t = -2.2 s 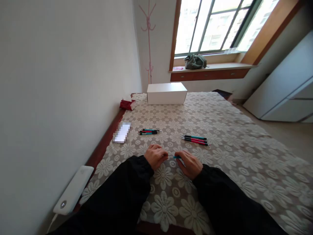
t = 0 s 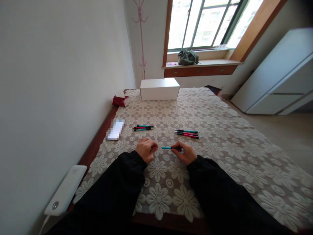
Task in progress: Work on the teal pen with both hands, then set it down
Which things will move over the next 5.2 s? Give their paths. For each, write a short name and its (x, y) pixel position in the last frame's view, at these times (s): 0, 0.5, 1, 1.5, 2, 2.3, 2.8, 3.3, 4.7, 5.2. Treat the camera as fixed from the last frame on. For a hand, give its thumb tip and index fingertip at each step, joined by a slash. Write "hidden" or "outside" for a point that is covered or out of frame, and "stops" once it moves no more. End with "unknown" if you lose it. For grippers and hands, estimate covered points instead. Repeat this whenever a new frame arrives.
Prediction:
left hand: (155, 149)/(157, 149) (154, 150)/(156, 150) (155, 151)/(156, 151) (159, 151)/(159, 152) (162, 152)/(162, 146) (155, 150)/(157, 143) (153, 146)/(155, 145) (155, 147)/(156, 146) (162, 154)/(163, 152) (162, 155)/(165, 152)
right hand: (172, 150)/(172, 149) (171, 153)/(172, 152) (171, 151)/(172, 151) (171, 152)/(169, 151) (172, 152)/(169, 150) (173, 149)/(171, 148) (176, 147)/(173, 146) (175, 148)/(173, 147) (168, 154)/(167, 152) (168, 154)/(168, 156)

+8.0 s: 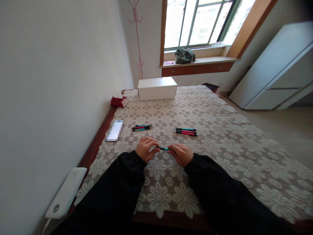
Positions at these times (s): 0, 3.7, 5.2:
left hand: (161, 150)/(158, 147) (89, 114)/(99, 118) (107, 137)/(107, 130)

